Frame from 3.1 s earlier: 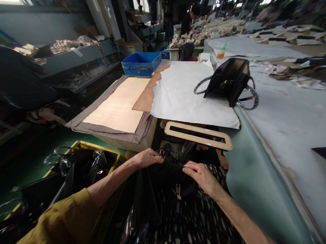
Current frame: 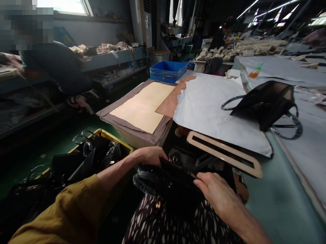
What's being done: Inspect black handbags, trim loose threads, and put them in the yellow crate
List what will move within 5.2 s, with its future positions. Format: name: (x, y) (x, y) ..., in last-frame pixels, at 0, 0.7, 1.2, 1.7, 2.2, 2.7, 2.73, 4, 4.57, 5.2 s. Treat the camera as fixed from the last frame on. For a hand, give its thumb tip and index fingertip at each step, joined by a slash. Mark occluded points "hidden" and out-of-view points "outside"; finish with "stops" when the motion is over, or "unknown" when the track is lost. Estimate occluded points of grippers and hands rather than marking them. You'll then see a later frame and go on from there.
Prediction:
black handbag with wrapped handles: (176, 190) (185, 196) (183, 197) (185, 202) (184, 194) (183, 191) (183, 191) (182, 189) (183, 186) (184, 187)
left hand: (159, 165)/(165, 168) (186, 181)/(190, 174) (196, 183)/(196, 182) (194, 182)/(193, 186) (169, 181)/(172, 172) (162, 182)/(170, 174) (162, 182)/(170, 174) (173, 164)/(163, 170) (172, 162)/(164, 167) (176, 164)/(171, 171)
right hand: (196, 179)/(199, 188) (206, 190)/(211, 203) (207, 189)/(209, 202) (206, 188)/(203, 190) (201, 184)/(205, 195) (192, 174)/(189, 177) (191, 173)/(189, 179) (183, 168)/(183, 177) (179, 166)/(184, 174) (180, 166)/(185, 173)

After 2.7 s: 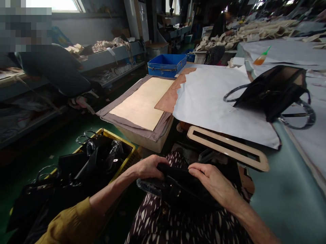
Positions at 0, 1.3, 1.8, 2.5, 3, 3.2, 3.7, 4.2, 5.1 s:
black handbag with wrapped handles: (183, 188) (182, 186) (184, 184) (185, 184) (186, 182) (187, 183) (184, 186) (179, 186) (178, 189)
left hand: (162, 180)/(171, 171) (173, 162)/(163, 167) (172, 159)/(164, 165) (176, 162)/(171, 168) (175, 161)/(170, 168) (176, 162)/(170, 168) (176, 164)/(170, 171) (162, 156)/(165, 158) (169, 167)/(169, 169)
right hand: (192, 170)/(190, 177) (183, 165)/(183, 174) (180, 163)/(184, 171) (181, 163)/(186, 170) (186, 157)/(182, 163) (186, 166)/(182, 164) (184, 166)/(181, 167) (178, 166)/(180, 173) (176, 168)/(176, 173)

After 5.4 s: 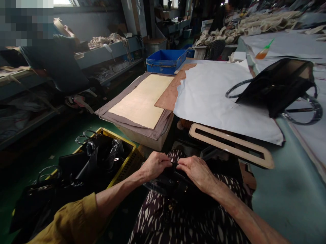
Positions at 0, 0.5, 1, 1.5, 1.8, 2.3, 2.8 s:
black handbag with wrapped handles: (181, 188) (186, 190) (190, 189) (184, 184) (179, 184) (179, 182) (177, 184)
left hand: (171, 164)/(171, 169) (179, 167)/(175, 172) (184, 171)/(180, 170) (188, 166)/(185, 166) (183, 156)/(180, 159) (177, 158)/(175, 161) (185, 154)/(182, 156)
right hand: (178, 165)/(181, 173) (183, 167)/(182, 171) (202, 170)/(207, 181) (195, 163)/(194, 169) (192, 153)/(189, 155) (192, 153)/(193, 159) (191, 151)/(188, 158)

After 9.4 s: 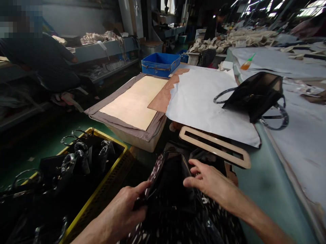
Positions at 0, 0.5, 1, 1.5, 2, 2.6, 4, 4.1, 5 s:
black handbag with wrapped handles: (172, 186) (168, 188) (166, 186) (170, 190) (184, 186) (178, 186) (183, 185) (183, 185) (186, 184)
left hand: (145, 207)/(157, 193) (139, 196)/(148, 188) (130, 195)/(138, 182) (168, 169)/(173, 160) (171, 192)/(172, 198) (171, 155)/(172, 156) (168, 163)/(174, 159) (169, 162)/(173, 159) (174, 160)/(176, 161)
right hand: (185, 177)/(188, 165) (192, 214)/(194, 189) (191, 202)/(191, 187) (192, 204)/(191, 189) (204, 187)/(199, 176) (203, 202)/(200, 187) (213, 188)/(205, 177) (213, 187)/(204, 176) (211, 188)/(210, 176)

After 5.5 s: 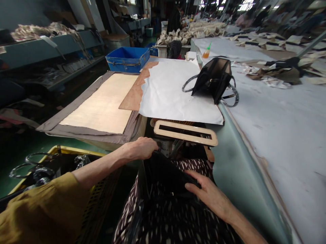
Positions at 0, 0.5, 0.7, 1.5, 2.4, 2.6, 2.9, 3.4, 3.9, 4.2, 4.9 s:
black handbag with wrapped handles: (166, 180) (171, 183) (172, 182) (174, 178) (174, 180) stops
left hand: (151, 154)/(157, 156) (168, 169)/(180, 164) (171, 169)/(182, 165) (180, 173)/(180, 177) (179, 163)/(175, 165) (178, 165)/(176, 167) (180, 171)/(185, 172) (184, 169)/(185, 171) (183, 165)/(180, 166) (182, 164)/(179, 166) (176, 160)/(175, 161)
right hand: (188, 183)/(183, 172) (193, 178)/(184, 166) (192, 178)/(183, 166) (192, 175)/(185, 165) (190, 172)/(185, 162) (190, 172)/(185, 162) (189, 172)/(184, 164) (190, 173)/(186, 170) (190, 170)/(187, 174) (189, 169)/(187, 172) (195, 172)/(192, 178)

